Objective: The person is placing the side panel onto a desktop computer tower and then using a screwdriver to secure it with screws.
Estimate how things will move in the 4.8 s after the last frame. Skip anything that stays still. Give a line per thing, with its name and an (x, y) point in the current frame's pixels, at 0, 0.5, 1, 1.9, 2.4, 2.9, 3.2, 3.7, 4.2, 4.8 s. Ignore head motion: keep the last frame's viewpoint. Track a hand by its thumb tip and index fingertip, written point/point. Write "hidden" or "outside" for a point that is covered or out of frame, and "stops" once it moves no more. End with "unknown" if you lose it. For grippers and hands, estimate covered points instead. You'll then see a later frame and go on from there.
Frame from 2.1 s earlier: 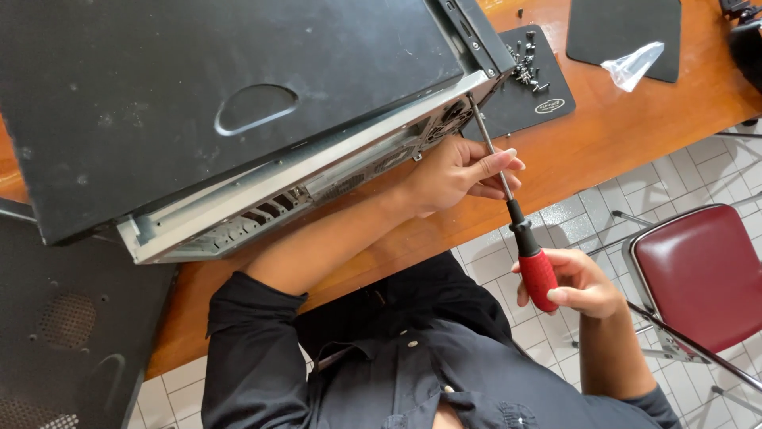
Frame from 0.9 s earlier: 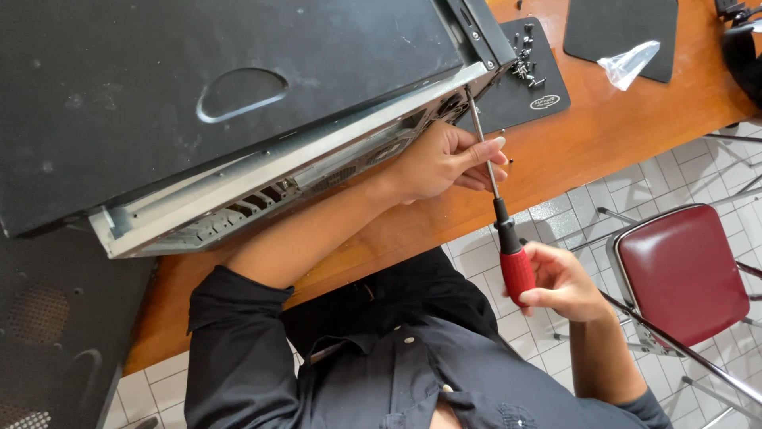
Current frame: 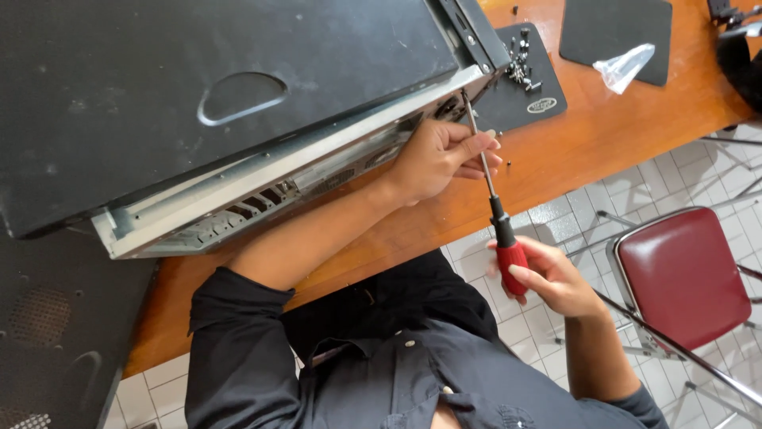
red-handled screwdriver: (498, 210) (500, 204) (496, 203) (492, 201) (503, 204) (569, 137) (510, 58) (582, 29) (610, 53) (551, 44)
solid black side panel: (208, 75) (208, 75) (208, 75) (208, 75) (208, 75) (208, 75) (236, 79) (264, 66) (276, 79) (274, 53)
left hand: (492, 134)/(500, 145) (495, 140)/(487, 140) (485, 129)/(489, 132) (474, 106)/(487, 101) (467, 163)/(467, 148) outside (26, 240)/outside (107, 252)/(37, 230) (152, 256)/(86, 236) (161, 256)/(92, 233)
right hand: (510, 267)/(489, 255) (495, 260)/(514, 239) (497, 275)/(506, 247) (492, 264)/(486, 230) (513, 244)/(509, 226) (530, 183)/(548, 183) (483, 124)/(501, 121) (527, 107)/(535, 102) (543, 103)/(553, 105) (496, 81)/(496, 53)

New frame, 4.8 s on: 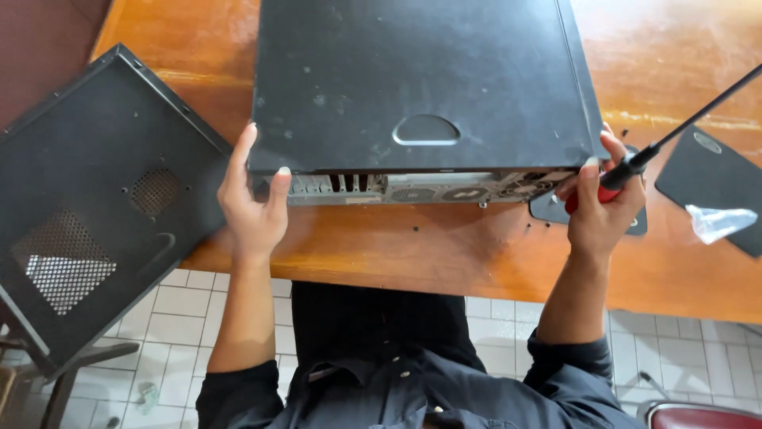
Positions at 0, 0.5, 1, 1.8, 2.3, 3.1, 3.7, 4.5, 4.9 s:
red-handled screwdriver: (652, 150) (631, 140) (637, 139) (643, 135) (678, 227) (549, 230) (540, 305) (463, 281) (404, 289)
solid black side panel: (419, 81) (414, 66) (418, 90) (407, 115) (412, 135) stops
left hand: (283, 172)/(251, 135) (283, 175)/(250, 130) (282, 169)/(247, 129) (266, 161)/(247, 132) (265, 173)/(250, 134) (265, 238)/(271, 215) (466, 314)/(464, 290) (411, 260)/(417, 263) (355, 229)/(370, 223)
right hand: (592, 163)/(600, 142) (578, 164)/(583, 147) (582, 156)/(604, 136) (586, 153)/(601, 142) (654, 208)/(639, 218) (564, 234)/(556, 229) (482, 297)/(481, 295) (444, 294)/(435, 288) (405, 309)/(407, 319)

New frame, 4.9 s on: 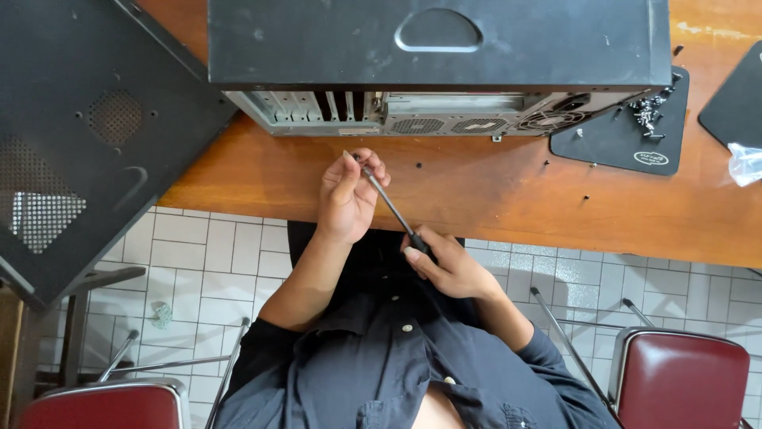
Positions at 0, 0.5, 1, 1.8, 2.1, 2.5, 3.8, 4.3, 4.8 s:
red-handled screwdriver: (406, 228) (408, 225) (415, 227) (419, 226) (437, 226) (516, 213) (563, 216) (573, 214) (593, 221)
solid black side panel: (431, 40) (431, 40) (431, 40) (431, 40) (431, 40) (431, 40) (416, 33) stops
small screw: (355, 156) (366, 157) (378, 161) (384, 159) (413, 146) (557, 109) (593, 91) (594, 88) (599, 87)
left hand: (352, 159)/(369, 153) (364, 162)/(375, 153) (373, 156)/(380, 148) (379, 156)/(390, 147) (408, 151)/(429, 133) (552, 169)/(552, 179) (540, 139)/(535, 105) (543, 137)/(526, 118) (539, 140)/(519, 125)
right hand: (407, 250)/(408, 259) (407, 245)/(411, 258) (414, 249)/(412, 258) (417, 245)/(413, 255) (433, 241)/(423, 246) (487, 264)/(475, 243) (541, 292)/(528, 275) (556, 272)/(580, 257) (587, 285)/(590, 270)

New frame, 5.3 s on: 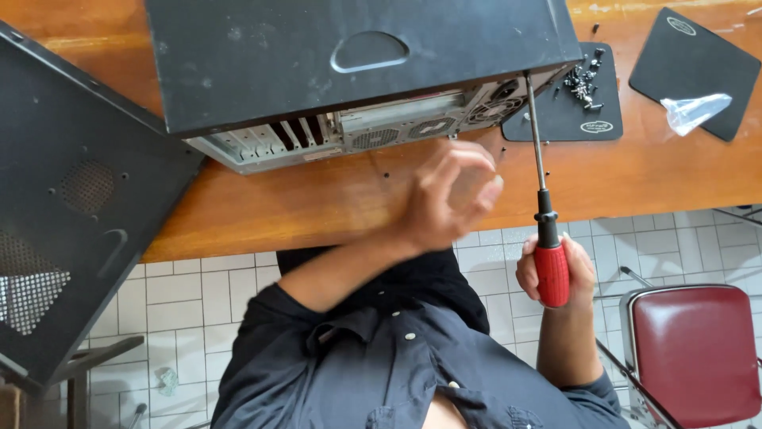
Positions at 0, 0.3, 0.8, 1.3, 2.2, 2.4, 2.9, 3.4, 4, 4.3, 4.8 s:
red-handled screwdriver: (543, 197) (538, 195) (534, 193) (551, 194) (507, 205) (492, 206) (489, 204) (490, 202) (479, 201) (486, 202) (491, 192)
solid black side panel: (357, 50) (357, 50) (357, 50) (357, 50) (336, 42) (330, 36) stops
desktop computer tower: (369, 125) (369, 125) (369, 125) (369, 125) (396, 113) stops
left hand: (502, 184)/(496, 159) (547, 240)/(554, 232) (554, 235)/(537, 229) (550, 213)/(544, 205) (418, 101)/(401, 79) (401, 99)/(391, 79) (393, 99)/(391, 80) (392, 105)/(391, 82) stops
right hand: (567, 240)/(522, 248) (561, 236)/(518, 253) (512, 305)/(550, 238) (524, 301)/(524, 288) (482, 339)/(489, 324) (477, 372)/(480, 335) (455, 349)/(477, 322) (469, 328)/(471, 303) (453, 323)/(452, 298) (448, 320)/(475, 311) (459, 333)/(477, 320)

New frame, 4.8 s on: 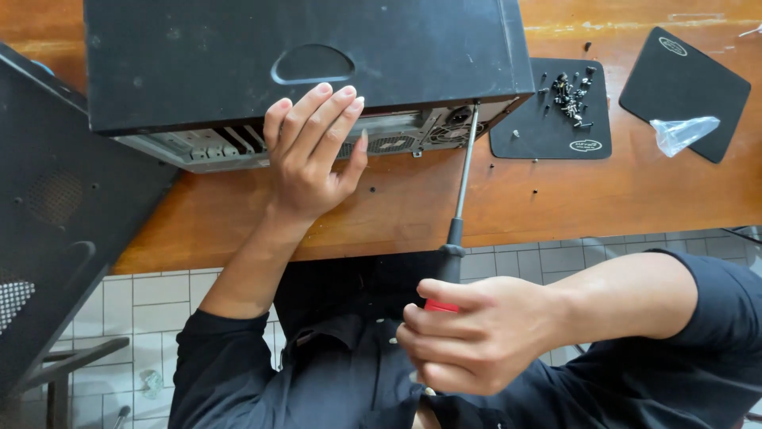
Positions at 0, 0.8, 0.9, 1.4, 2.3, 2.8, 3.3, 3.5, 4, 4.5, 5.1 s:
red-handled screwdriver: (456, 226) (469, 229) (476, 229) (467, 226) (493, 224) (472, 227) (462, 227) (474, 227) (469, 228) stops
solid black side panel: (304, 56) (305, 53) (305, 53) (306, 41) stops
right hand: (416, 374)/(438, 358) (430, 373)/(442, 360) (437, 370)/(464, 360) (429, 386)/(423, 356) (480, 405)/(497, 362) (450, 370)/(470, 349) (428, 353)/(452, 339) (459, 383)/(455, 346) (444, 368)/(462, 348) (432, 357)/(441, 335) (425, 381)/(450, 347)

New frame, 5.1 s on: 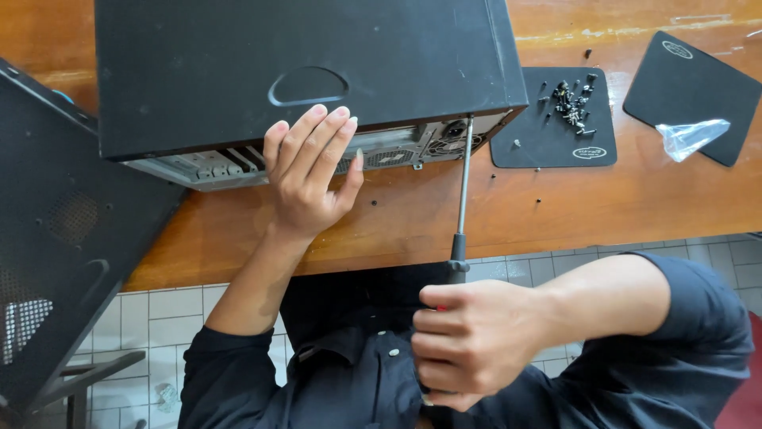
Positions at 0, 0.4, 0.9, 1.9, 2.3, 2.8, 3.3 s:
red-handled screwdriver: (458, 241) (459, 241) (456, 240) (447, 239) (462, 247) (495, 247) (528, 247)
solid black side panel: (304, 66) (303, 66) (303, 66) (304, 35) (303, 37) (303, 77) (296, 82)
desktop computer tower: (369, 144) (369, 145) (369, 145) (370, 147) (368, 149) (370, 153) (329, 161)
left hand: (355, 151)/(355, 125) (355, 151)/(355, 125) (355, 151)/(355, 124) (357, 155)/(356, 126) (357, 157)/(354, 128) (357, 160)/(354, 132) (89, 176)/(41, 148)
right hand: (421, 399)/(447, 364) (441, 398)/(447, 366) (421, 394)/(444, 364) (405, 373)/(423, 346) (435, 411)/(445, 364) (523, 413)/(509, 361) (569, 366)/(581, 330)

